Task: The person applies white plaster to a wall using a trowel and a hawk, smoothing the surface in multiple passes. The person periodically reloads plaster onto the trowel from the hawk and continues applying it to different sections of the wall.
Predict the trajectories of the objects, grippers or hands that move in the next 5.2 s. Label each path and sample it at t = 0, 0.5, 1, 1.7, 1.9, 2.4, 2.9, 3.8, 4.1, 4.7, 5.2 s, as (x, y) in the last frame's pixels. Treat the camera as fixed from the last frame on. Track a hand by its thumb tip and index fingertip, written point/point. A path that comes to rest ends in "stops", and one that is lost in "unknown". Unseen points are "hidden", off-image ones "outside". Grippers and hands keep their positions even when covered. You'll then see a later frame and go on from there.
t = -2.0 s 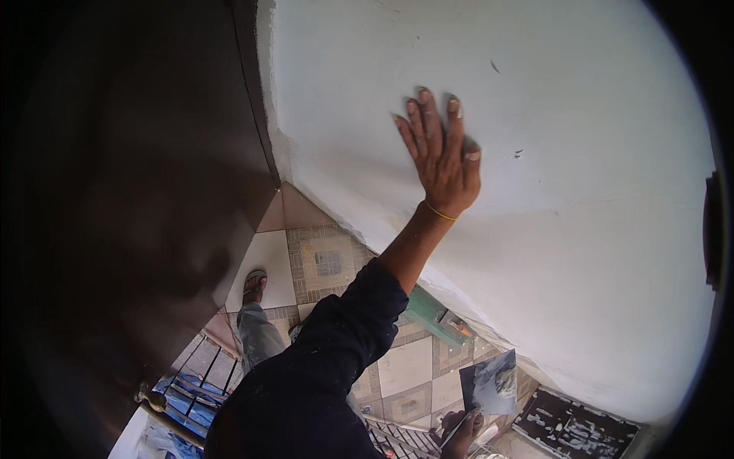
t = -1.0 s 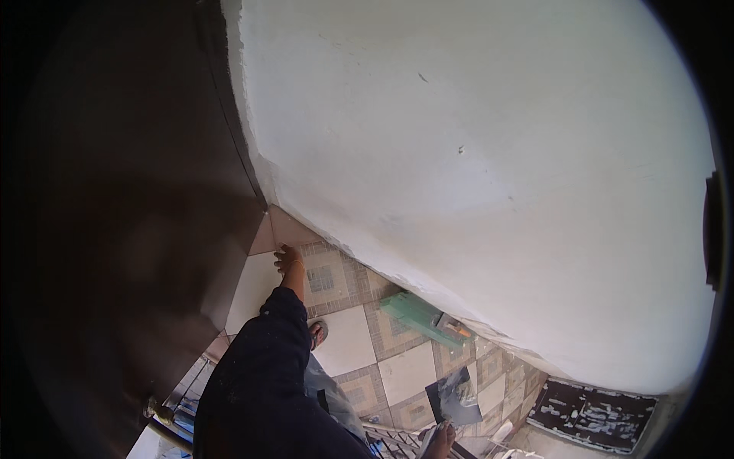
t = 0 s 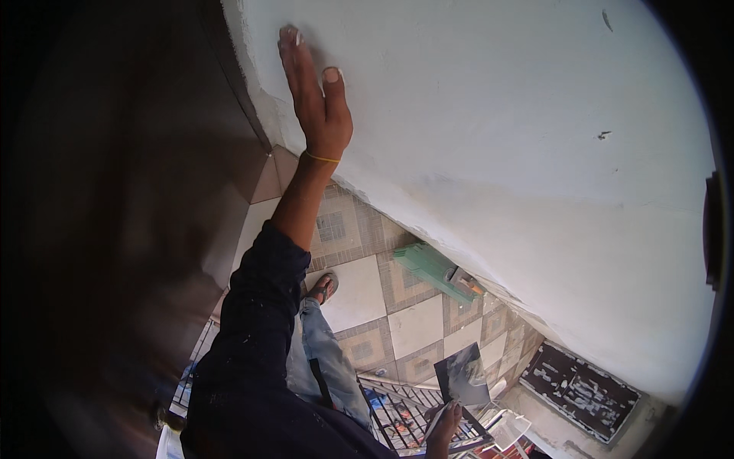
large metal plate loaded with plaster: (462, 376) (450, 389) (428, 397) (442, 378) (454, 367) (350, 238) (230, 291) (317, 316) (560, 398) (547, 416) (497, 408)
small metal putty blade: (436, 422) (421, 428) (392, 433) (386, 403) (399, 398) (440, 360) (705, 264) (536, 381) (554, 439) (527, 414) (516, 389)
left hand: (332, 87)/(299, 59) (325, 229)/(308, 225) (298, 143)/(279, 136) (289, 186)/(299, 174) (329, 244)/(338, 226) (294, 262)/(308, 198) (171, 285)/(214, 246) (298, 331)/(317, 267) (572, 395)/(578, 362) (565, 407)/(560, 399) (525, 399)/(511, 392)
right hand: (457, 403)/(447, 406) (437, 419)/(437, 411) (417, 420)/(407, 421) (419, 394)/(405, 396) (430, 383)/(414, 388) (486, 334)/(477, 314) unknown

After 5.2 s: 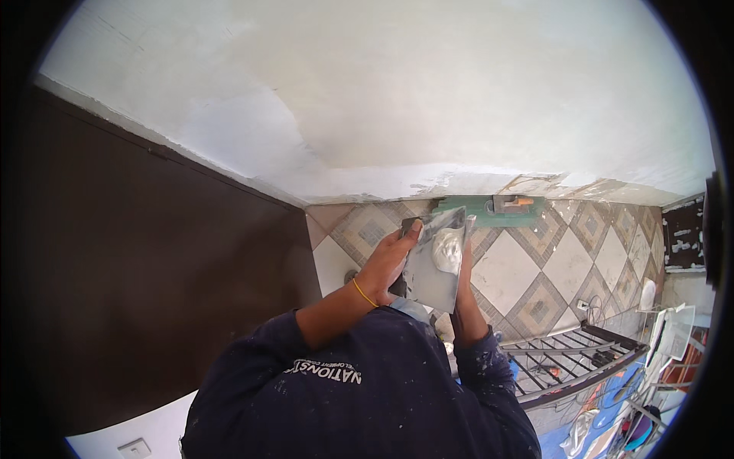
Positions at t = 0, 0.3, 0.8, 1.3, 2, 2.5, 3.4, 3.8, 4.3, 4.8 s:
large metal plate loaded with plaster: (434, 260) (368, 217) (364, 226) (370, 221) (358, 223) (298, 206) (278, 216) (296, 210) stops
small metal putty blade: (469, 235) (414, 276) (391, 277) (395, 252) (380, 238) (338, 216) (308, 207) (284, 187) (247, 178) (248, 175)
left hand: (412, 224)/(428, 233) (334, 219)/(358, 212) (337, 331)/(335, 332) (356, 335)/(357, 333) (375, 290)/(381, 282) (290, 211)/(293, 205) (271, 223)/(272, 216) (285, 214)/(288, 207) stops
right hand: (466, 225)/(447, 228) (406, 249)/(400, 266) (383, 246)/(378, 254) (384, 231)/(383, 239) (374, 226)/(370, 231) (326, 207)/(324, 213) (317, 209)/(303, 208) (288, 188)/(277, 188) (256, 182)/(250, 183) (257, 179)/(252, 178)

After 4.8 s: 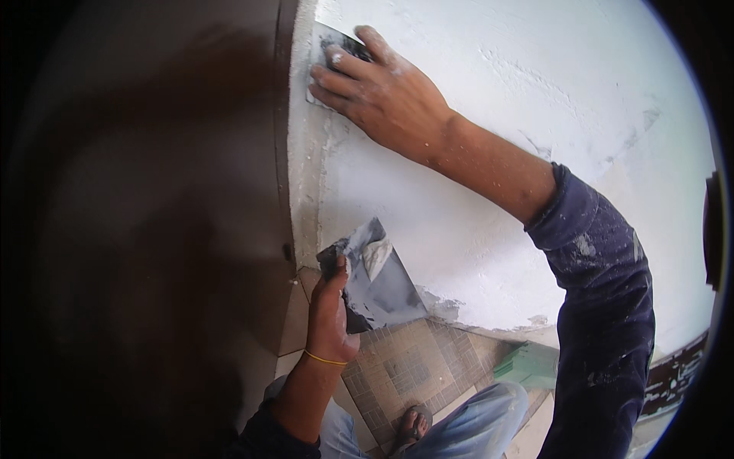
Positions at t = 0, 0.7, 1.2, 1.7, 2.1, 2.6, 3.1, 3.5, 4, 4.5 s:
large metal plate loaded with plaster: (372, 279) (378, 279) (404, 302) (396, 289) (359, 278) (360, 277) (369, 281) (377, 281) (369, 284) (415, 308)
small metal putty blade: (338, 69) (515, 203) (507, 271) (471, 288) (434, 112) (478, 86) (457, 230) (366, 63) (458, 114) (483, 306)
left hand: (342, 264)/(354, 249) (346, 270)/(362, 252) (362, 279)/(385, 259) (354, 292)/(345, 266) (317, 279)/(317, 254) (324, 270)/(331, 249) (332, 285)/(356, 265) (334, 292)/(358, 260) (324, 293)/(346, 262) (387, 300)/(414, 283)
right hand: (349, 101)/(335, 90) (510, 235)/(486, 204) (509, 305)/(482, 278) (489, 332)/(462, 319) (439, 148)/(412, 129) (483, 120)/(455, 94) (483, 257)/(438, 238) (378, 98)/(354, 81) (469, 168)/(459, 143) (501, 336)/(472, 323)

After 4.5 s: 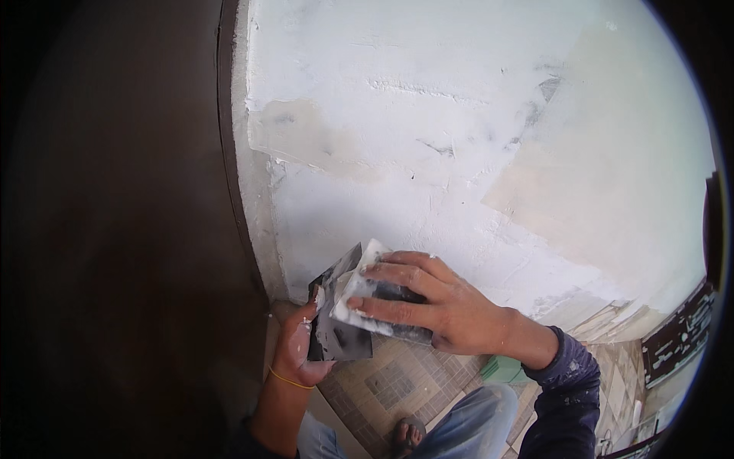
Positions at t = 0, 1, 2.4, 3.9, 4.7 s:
large metal plate loaded with plaster: (337, 308) (305, 287) (339, 295) (281, 288) (292, 295)
small metal putty blade: (383, 294) (376, 69) (337, 95) (417, 275) (314, 122)
left hand: (310, 302)/(334, 287) (268, 288)/(272, 269) (303, 304)/(321, 282) (249, 293)/(250, 272) (260, 293)/(267, 276)
right hand: (417, 322)/(366, 306) (404, 97)/(384, 92) (358, 132)/(334, 116) (444, 290)/(410, 261) (310, 137)/(324, 95)

